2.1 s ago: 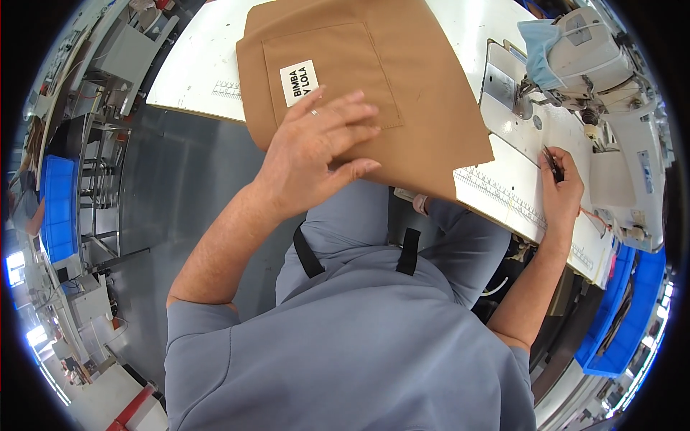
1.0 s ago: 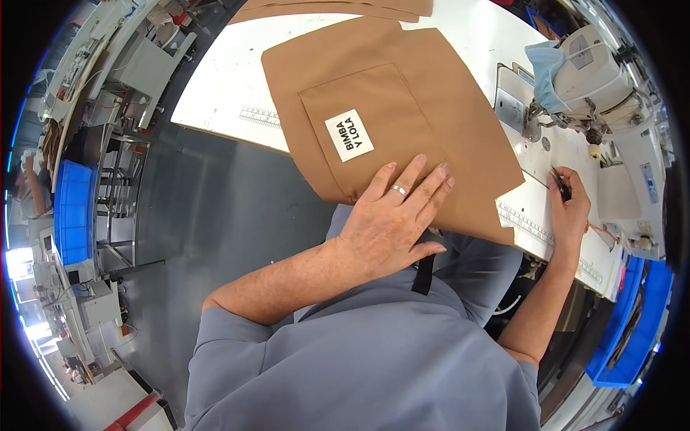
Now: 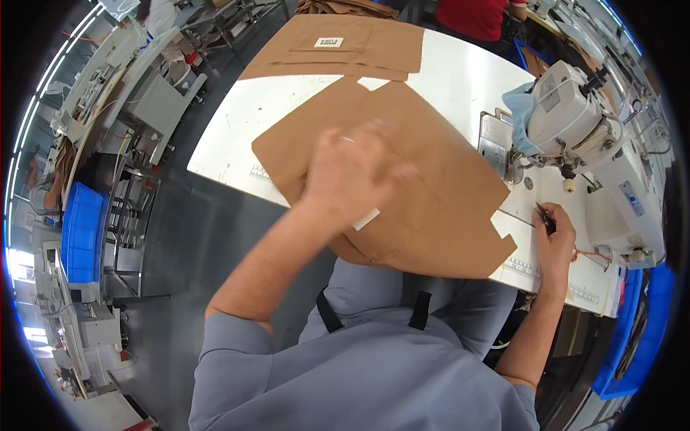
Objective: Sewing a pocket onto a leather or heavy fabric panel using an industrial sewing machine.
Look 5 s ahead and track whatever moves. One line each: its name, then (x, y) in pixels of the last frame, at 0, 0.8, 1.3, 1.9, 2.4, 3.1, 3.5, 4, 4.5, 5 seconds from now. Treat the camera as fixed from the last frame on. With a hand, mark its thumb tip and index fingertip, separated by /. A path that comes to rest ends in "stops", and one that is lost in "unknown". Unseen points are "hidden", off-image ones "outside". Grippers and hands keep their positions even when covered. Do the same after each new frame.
brown fabric panel with labelled pocket: (388, 178) (390, 176) (392, 176) (397, 186) (375, 186) (370, 181) (370, 182) (373, 182) (281, 74) (341, 22)
left hand: (409, 175)/(387, 130) (373, 132)/(342, 91) (377, 142)/(353, 104) (343, 123)/(339, 113) (279, 147)/(274, 146) (390, 289)/(413, 216) (386, 284)/(413, 223) (376, 244)/(402, 230) (226, 2)/(237, 8) (373, 49)/(378, 33)

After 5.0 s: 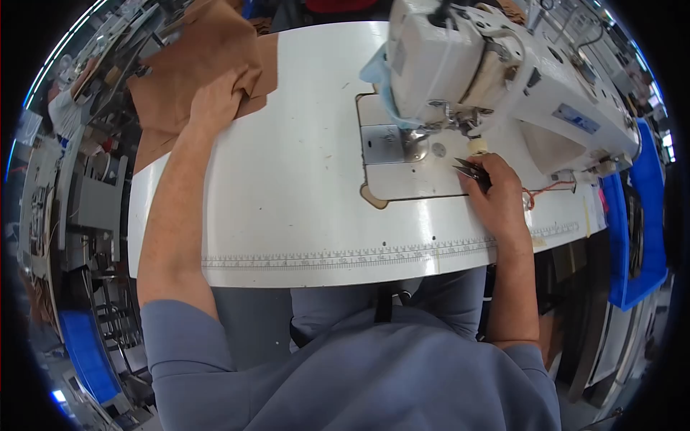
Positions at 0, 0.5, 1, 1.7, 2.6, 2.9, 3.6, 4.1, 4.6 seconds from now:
brown fabric panel with labelled pocket: (194, 75) (218, 91) stops
black thread snips: (474, 172) (496, 170) (485, 170) (488, 169) (525, 192) stops
brown fabric panel with labelled pocket: hidden (546, 360) (546, 360) (546, 360) (546, 360) (546, 360) (546, 360) (546, 360) (535, 376)
left hand: (238, 83)/(238, 63) (305, 171)/(291, 130) (401, 205)/(396, 184) (388, 153)/(383, 128) (399, 172)/(408, 131) (409, 177)/(405, 160) (393, 166)/(394, 134) (379, 156)/(383, 123) (379, 124)/(370, 95)
right hand: (466, 177)/(472, 164) (483, 173)/(492, 161) (475, 169)/(481, 155) (475, 168)/(480, 157) (469, 170)/(473, 160) (467, 171)/(471, 162) (458, 166)/(462, 161) (475, 226)/(481, 226) (501, 349)/(508, 347)

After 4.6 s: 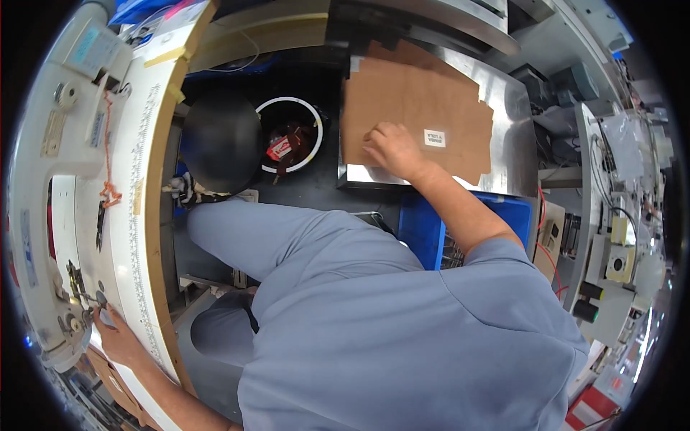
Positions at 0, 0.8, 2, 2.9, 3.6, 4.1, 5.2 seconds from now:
brown fabric panel with labelled pocket: (418, 116) (433, 121) (422, 120) (423, 119) (350, 86) (154, 406) (140, 406)
left hand: (106, 307)/(94, 307) (91, 301)/(91, 308) (100, 303)/(93, 306) (117, 294)/(110, 293) (148, 274)/(151, 215) (174, 414)/(162, 410) (141, 365)/(129, 362)
right hand: (366, 152)/(366, 142) (368, 163)/(374, 147) (373, 146)/(378, 142) (371, 140)/(372, 141) (355, 73)/(333, 73) (206, 389)/(184, 392) (104, 288)/(104, 277)

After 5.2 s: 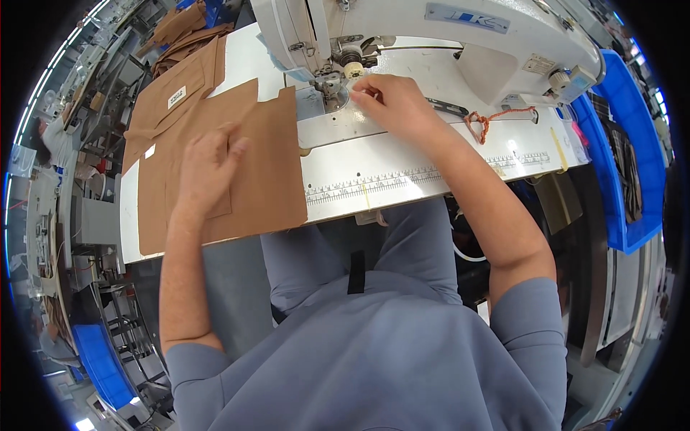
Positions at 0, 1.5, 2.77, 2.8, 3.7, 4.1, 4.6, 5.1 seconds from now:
brown fabric panel with labelled pocket: (221, 172) (206, 184) (209, 183) (211, 183) (275, 163) (306, 148) (316, 143) (306, 125)
left hand: (247, 149)/(236, 125) (283, 209)/(247, 168) (247, 183)/(213, 158) (247, 178)/(210, 150) (307, 187)/(272, 141) (338, 150)/(307, 94) (333, 152)/(330, 125) (323, 143)/(330, 124)
right hand: (355, 99)/(360, 95) (433, 49)/(435, 38) (407, 46)/(409, 32) (402, 44)/(404, 29) (344, 99)/(342, 97) (346, 137)/(337, 106) (360, 111)/(356, 87) (364, 131)/(355, 102)

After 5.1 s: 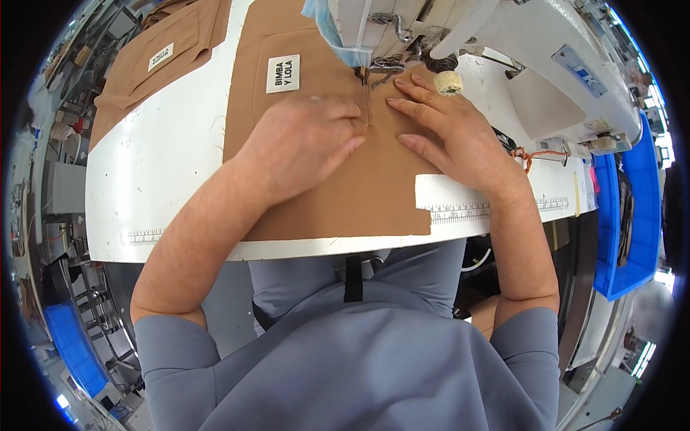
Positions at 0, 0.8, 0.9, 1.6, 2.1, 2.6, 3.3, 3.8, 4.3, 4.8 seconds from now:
brown fabric panel with labelled pocket: (329, 119) (316, 108) (324, 104) (324, 106) (323, 107) (324, 106) (328, 107) stops
left hand: (348, 146)/(359, 123) (343, 135)/(358, 107) (342, 132)/(357, 104) stops

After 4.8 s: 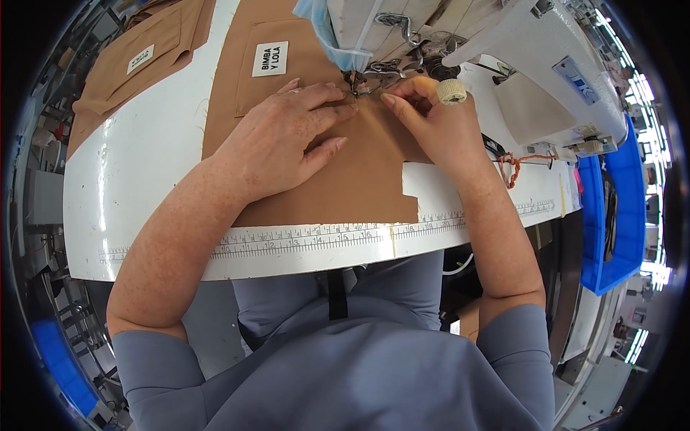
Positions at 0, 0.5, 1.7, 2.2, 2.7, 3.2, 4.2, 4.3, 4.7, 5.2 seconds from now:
brown fabric panel with labelled pocket: (318, 115) (317, 116) (332, 106) stops
left hand: (333, 141)/(348, 109) (329, 141)/(347, 110) (398, 274)/(418, 237) (386, 267)/(411, 236) (386, 254)/(408, 232) (382, 249)/(402, 225) (432, 241)/(478, 207) (426, 239)/(476, 201) (423, 238)/(477, 190) (467, 246)/(510, 213)
right hand: (382, 100)/(390, 99) (394, 95)/(406, 97) (554, 220)/(552, 218) (565, 211)/(562, 208) (544, 182)/(542, 174) (541, 226)/(537, 221) (557, 260)/(555, 257) (579, 259)/(579, 259) (602, 245)/(606, 242) (588, 219)/(586, 204)

